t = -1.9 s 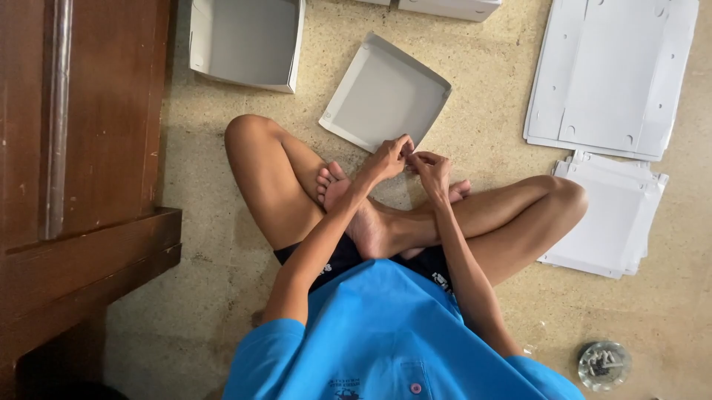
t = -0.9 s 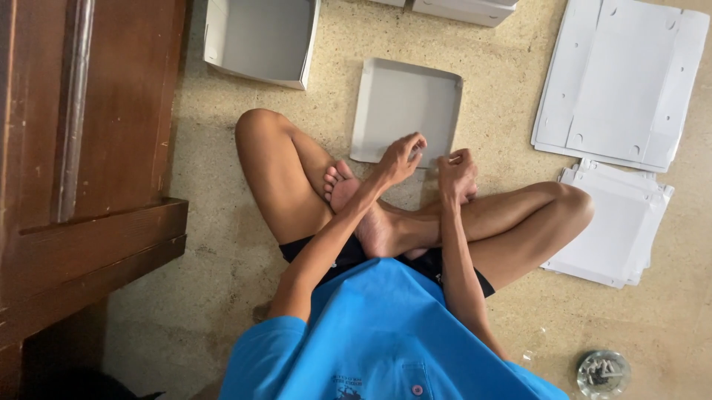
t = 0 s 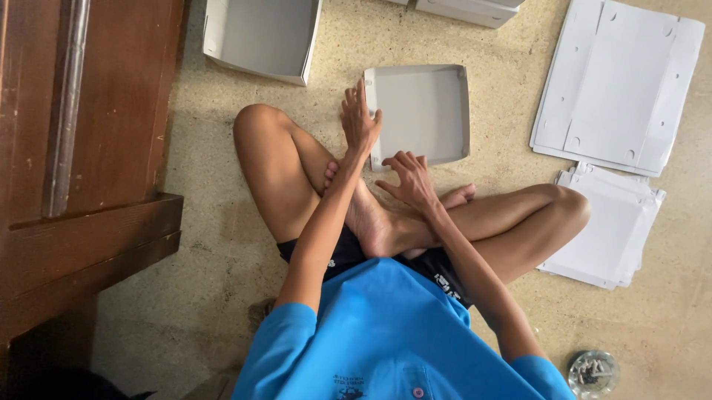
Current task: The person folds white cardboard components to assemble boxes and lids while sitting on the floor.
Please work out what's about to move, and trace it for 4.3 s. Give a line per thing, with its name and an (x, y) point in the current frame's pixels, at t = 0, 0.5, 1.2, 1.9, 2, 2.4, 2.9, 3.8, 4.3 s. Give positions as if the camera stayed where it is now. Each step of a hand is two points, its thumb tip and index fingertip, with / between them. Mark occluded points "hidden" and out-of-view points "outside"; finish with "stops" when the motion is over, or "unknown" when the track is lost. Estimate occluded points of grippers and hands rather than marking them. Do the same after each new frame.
shallow white cardboard lid: (418, 116) (421, 113) (420, 111) (421, 111) (421, 111) (419, 111) (419, 109) (434, 110) (440, 113)
left hand: (378, 111)/(359, 79) (377, 108)/(370, 78) (376, 103)/(374, 73) (377, 104)/(375, 73) (376, 104)/(375, 72) (376, 105)/(373, 74) (372, 108)/(366, 72) (389, 155)/(382, 120) (387, 147)/(383, 120)
right hand: (376, 182)/(384, 163) (381, 170)/(381, 165) (378, 164)/(380, 164) (382, 167)/(383, 166) (384, 168)/(384, 166) (384, 161)/(388, 158) (385, 155)/(390, 152) (397, 158)/(394, 152) (399, 155)/(401, 149)

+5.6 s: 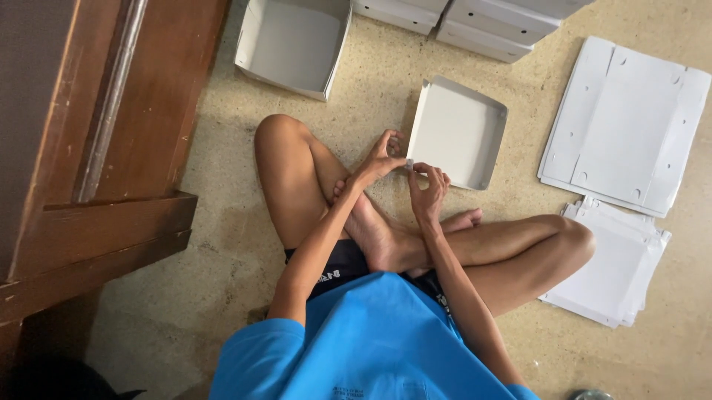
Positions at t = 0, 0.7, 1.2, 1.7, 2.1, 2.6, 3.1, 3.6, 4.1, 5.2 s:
shallow white cardboard lid: (456, 133) (458, 131) (450, 141) (443, 149) (441, 144) (445, 130) (420, 120) stops
left hand: (407, 163)/(403, 137) (405, 161)/(404, 138) (411, 164)/(403, 151) (402, 172)/(396, 153) (381, 140)/(374, 123) (407, 165)/(404, 166) (420, 178)/(420, 177) (424, 163)/(426, 162) (422, 165)/(429, 163) (421, 174)/(430, 163)
right hand: (412, 170)/(414, 166) (412, 168)/(413, 164) (398, 177)/(404, 171) (398, 187)/(400, 182) (410, 192)/(410, 188) (475, 182)/(471, 176) (418, 182)/(417, 183) (427, 173)/(425, 173) stops

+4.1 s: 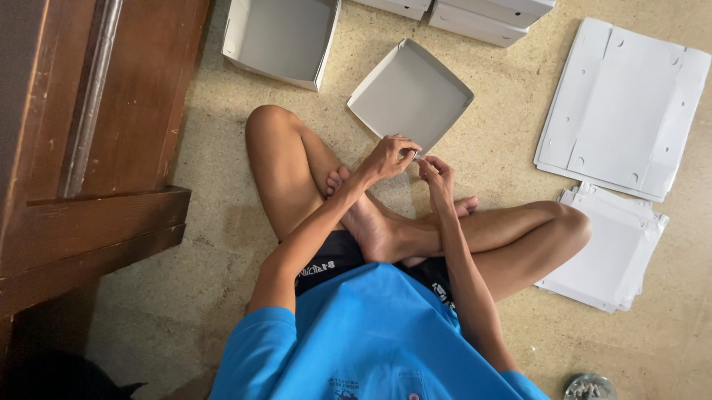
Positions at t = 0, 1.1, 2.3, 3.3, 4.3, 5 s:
shallow white cardboard lid: (409, 100) (409, 102) (409, 100) (409, 98) (407, 106) (416, 118)
left hand: (414, 153)/(421, 151) (414, 162)/(423, 151) (417, 159)/(420, 155) (417, 160)/(421, 156) (414, 172)/(422, 164) (371, 109)/(367, 95)
right hand: (418, 160)/(418, 160) (416, 158)/(420, 164) (424, 161)/(420, 164) (423, 161)/(420, 161) (416, 164)/(414, 165) (436, 161)/(440, 165)

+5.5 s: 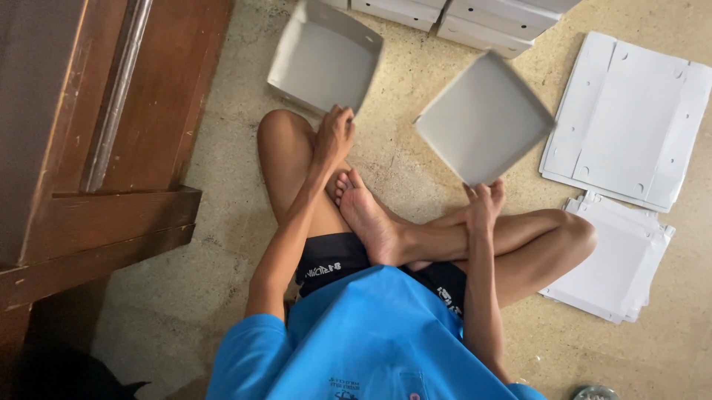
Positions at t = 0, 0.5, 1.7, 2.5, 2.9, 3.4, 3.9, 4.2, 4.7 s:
shallow white cardboard lid: (485, 120) (564, 122) (467, 118) (462, 107) (439, 110) (433, 108) stops
deep white cardboard box base: (326, 61) (432, 119) (445, 118) (445, 118) (445, 118) (445, 118) (445, 118) (445, 118) (419, 139)
left hand: (352, 124)/(351, 122) (384, 158)/(388, 139) (420, 124)/(409, 118) (402, 119)/(399, 112) (380, 123)/(378, 117) (373, 113)/(371, 108) (369, 116)/(366, 109) (367, 117)/(361, 110) (367, 122)/(358, 113)
right hand: (475, 185)/(485, 175) (503, 187)/(536, 186) (472, 181)/(482, 171) (471, 173)/(480, 166) (453, 172)/(462, 165) (446, 164)/(458, 162) (446, 163)/(446, 167) stops

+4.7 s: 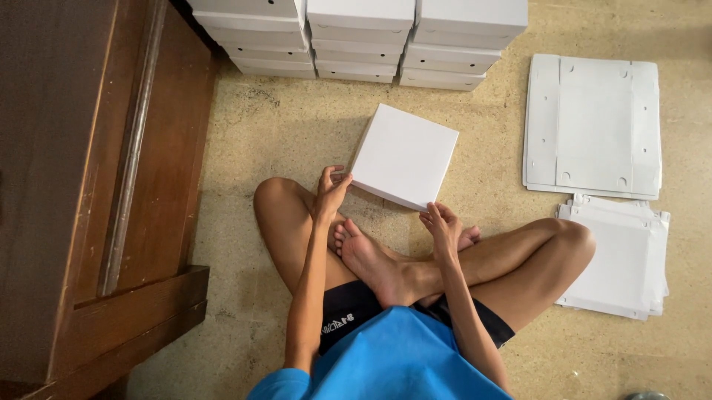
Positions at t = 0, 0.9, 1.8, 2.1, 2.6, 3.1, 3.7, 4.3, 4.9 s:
shallow white cardboard lid: (405, 156) (404, 155) (404, 155) (403, 155) (403, 158) (402, 159) (402, 158) (401, 167) (405, 35)
deep white cardboard box base: (388, 201) (397, 201) (397, 200) (396, 202) (401, 202) (400, 204) (400, 202) (398, 212) (396, 110)
left hand: (351, 174)/(341, 167) (354, 184)/(341, 176) (358, 184)/(346, 177) (358, 185)/(350, 172) (376, 171)/(341, 148) (386, 165)/(357, 135) (377, 161)/(356, 140) (373, 167)/(357, 144) (323, 31)/outside
right hand: (429, 201)/(431, 204) (436, 196)/(440, 194) (438, 194)/(441, 192) (438, 195)/(441, 192) (439, 173)/(459, 158) (425, 169)/(448, 148) (432, 167)/(448, 147) (434, 175)/(448, 155) (459, 52)/(483, 19)

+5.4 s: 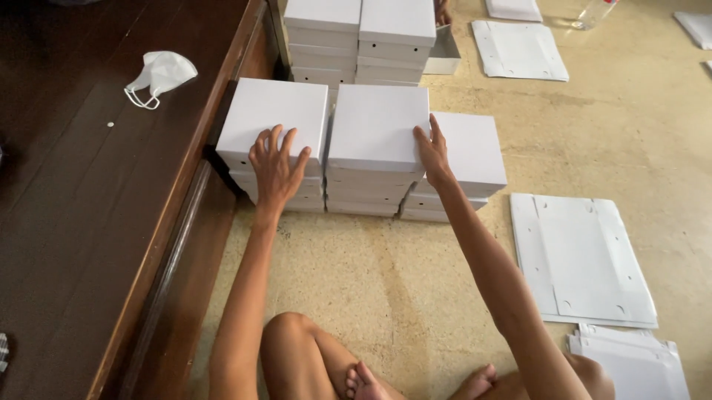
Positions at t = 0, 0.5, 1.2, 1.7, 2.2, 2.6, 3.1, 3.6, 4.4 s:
left hand: (310, 149)/(296, 132) (320, 155)/(295, 134) (319, 193)/(291, 167) (364, 295)/(360, 277) (419, 319)/(423, 315) (489, 333)/(498, 331) (562, 310)/(554, 277) (565, 288)/(539, 247) (555, 279)/(531, 248)
right hand: (418, 129)/(434, 115) (408, 129)/(424, 116) (427, 120)/(452, 115) (476, 286)/(468, 280) (476, 344)/(471, 345) (485, 330)/(483, 328) (549, 298)/(552, 292) (620, 283)/(659, 290) (626, 292)/(655, 291)

